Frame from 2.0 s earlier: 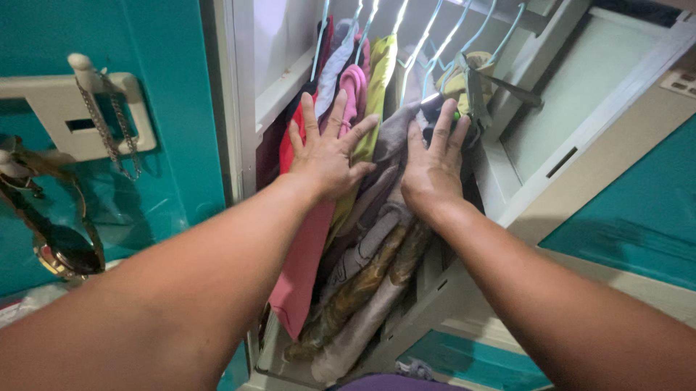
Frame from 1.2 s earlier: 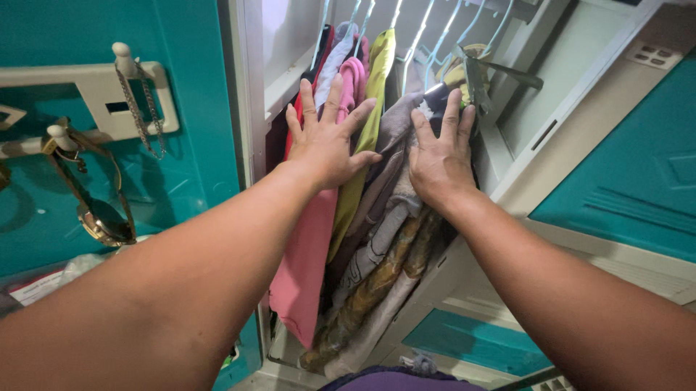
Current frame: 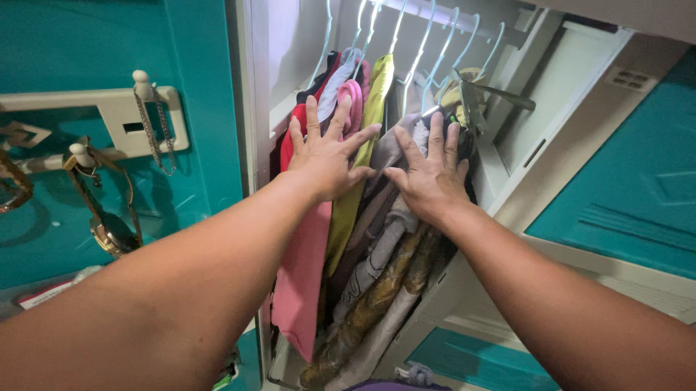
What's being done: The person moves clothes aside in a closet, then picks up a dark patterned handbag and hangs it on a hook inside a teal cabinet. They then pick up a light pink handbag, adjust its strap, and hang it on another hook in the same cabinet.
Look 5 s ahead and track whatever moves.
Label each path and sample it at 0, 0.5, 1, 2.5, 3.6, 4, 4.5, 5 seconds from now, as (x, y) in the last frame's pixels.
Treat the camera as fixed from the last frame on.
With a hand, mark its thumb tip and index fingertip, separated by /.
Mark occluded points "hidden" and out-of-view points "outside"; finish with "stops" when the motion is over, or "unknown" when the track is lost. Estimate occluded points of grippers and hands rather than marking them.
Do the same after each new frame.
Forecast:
left hand: (372, 177)/(378, 128) (376, 186)/(377, 127) (370, 188)/(366, 128) (390, 212)/(374, 144) (379, 250)/(362, 177) (348, 279)/(325, 204) (292, 326)/(254, 241) (209, 388)/(151, 302)
right hand: (386, 173)/(398, 131) (386, 174)/(396, 133) (377, 176)/(387, 131) (395, 207)/(393, 152) (385, 241)/(382, 181) (357, 266)/(355, 200) (304, 312)/(298, 235) (229, 377)/(220, 289)

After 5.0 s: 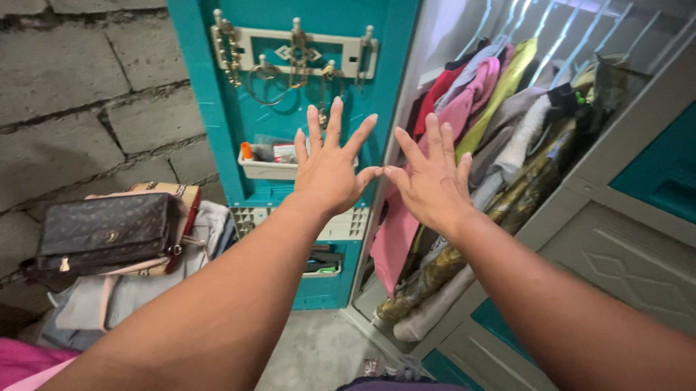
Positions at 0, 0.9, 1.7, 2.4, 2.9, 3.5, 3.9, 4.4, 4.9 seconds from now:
left hand: (379, 174)/(376, 117) (290, 190)/(279, 130) (231, 193)/(214, 137) (236, 175)/(217, 125) (226, 171)/(207, 129) (191, 180)/(168, 140) (154, 176)/(133, 134) (111, 176)/(95, 138) (78, 180)/(62, 139)
right hand: (389, 172)/(399, 130) (296, 187)/(305, 144) (266, 189)/(269, 153) (263, 175)/(264, 144) (251, 172)/(250, 145) (218, 186)/(215, 157) (183, 182)/(185, 157) (149, 180)/(154, 155) (120, 181)/(126, 157)

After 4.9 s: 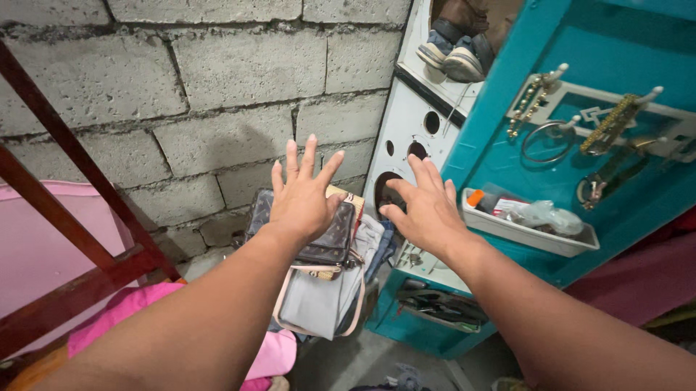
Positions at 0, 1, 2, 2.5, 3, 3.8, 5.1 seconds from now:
dark patterned handbag: (312, 238) (312, 238) (312, 238) (312, 238) (312, 238) (312, 238) (307, 191)
left hand: (342, 200)/(341, 153) (315, 209)/(312, 161) (299, 222)/(284, 188) (301, 237)/(291, 198) (299, 250)/(290, 210) (297, 262)/(287, 218) (316, 223)/(284, 182)
right hand: (385, 213)/(389, 185) (360, 225)/(364, 196) (359, 230)/(351, 197) (353, 258)/(345, 226) (349, 277)/(347, 260) (345, 269)/(354, 258) (318, 161)/(334, 164)

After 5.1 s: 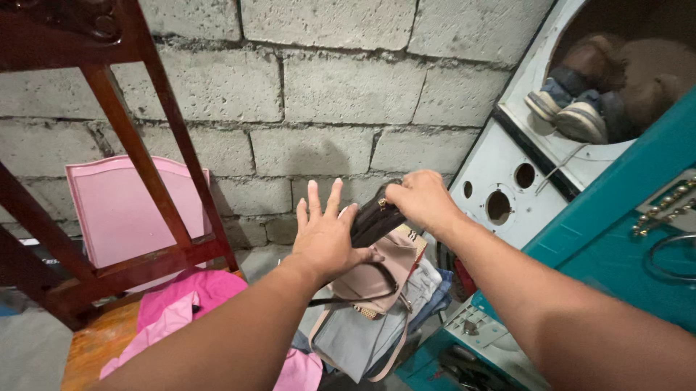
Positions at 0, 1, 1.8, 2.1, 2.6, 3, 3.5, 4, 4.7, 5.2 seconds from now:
dark patterned handbag: (373, 222) (364, 242) (376, 259) (386, 259) (413, 259) (404, 275) (401, 269) (387, 265) (361, 284) (357, 289)
left hand: (375, 259)/(352, 207) (369, 200)/(346, 200) (387, 192)/(362, 202) (396, 195)/(372, 204) (391, 191)/(368, 177) (386, 239)/(381, 205) (396, 240)/(386, 222) (380, 235)/(375, 215) (355, 198)/(354, 194) (357, 188)/(349, 187)
right hand: (392, 193)/(406, 198) (376, 238)/(397, 233) (360, 249)/(385, 233) (376, 242)/(388, 227) (417, 226)/(421, 217) (413, 238)/(420, 224) (418, 244)/(421, 222) (414, 226)/(417, 219) (402, 198)/(410, 187) (408, 206)/(413, 188)

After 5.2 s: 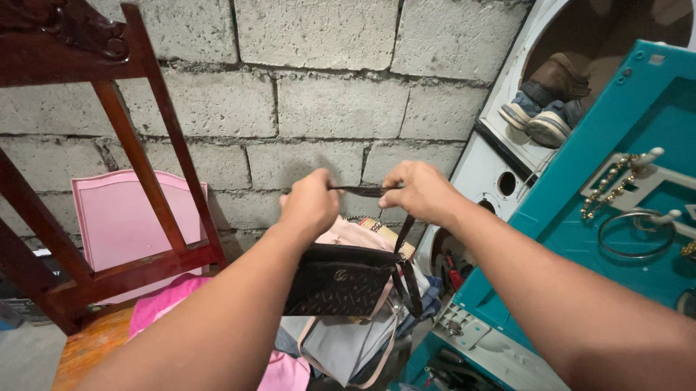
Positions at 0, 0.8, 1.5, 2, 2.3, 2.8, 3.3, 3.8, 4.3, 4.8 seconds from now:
dark patterned handbag: (335, 281) (329, 285) (329, 286) (327, 286) (324, 285) (326, 301) (320, 301) (326, 329) (329, 333) (341, 335)
left hand: (337, 191)/(331, 191) (341, 180)/(340, 179) (349, 165)/(354, 164) (332, 159)/(335, 158) (335, 166)/(334, 162) (328, 167)/(336, 166) (354, 181)/(347, 169) (333, 151)/(328, 151) (320, 150)/(318, 167) (332, 145)/(334, 157)
right hand: (383, 206)/(389, 191) (386, 195)/(394, 186) (397, 185)/(404, 173) (404, 185)/(413, 177) (400, 180)/(412, 176) (398, 188)/(405, 178) (394, 177)/(405, 173) (406, 183)/(424, 184) (405, 176)/(417, 176) (353, 231)/(359, 226)

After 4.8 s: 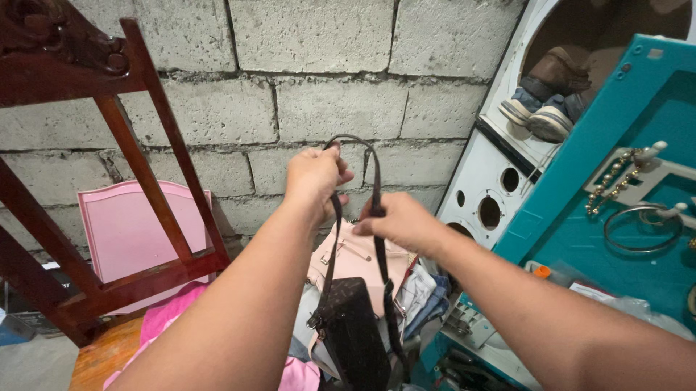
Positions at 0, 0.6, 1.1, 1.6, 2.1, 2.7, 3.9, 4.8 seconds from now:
dark patterned handbag: (353, 337) (383, 353) (378, 336) (370, 333) (363, 325) (350, 312) outside outside
left hand: (336, 147)/(338, 159) (357, 178)/(361, 197) (384, 327)/(362, 264) (375, 285)/(369, 278) (362, 261)/(350, 264) (349, 249)/(345, 252) (405, 228)/(407, 232) (455, 220)/(468, 234)
right hand: (361, 232)/(366, 227) (354, 223)/(367, 252) (368, 185)/(377, 220) (381, 170)/(387, 196) (375, 209)/(387, 221) (372, 193)/(371, 214) (413, 178)/(406, 194) (447, 282)/(436, 281)

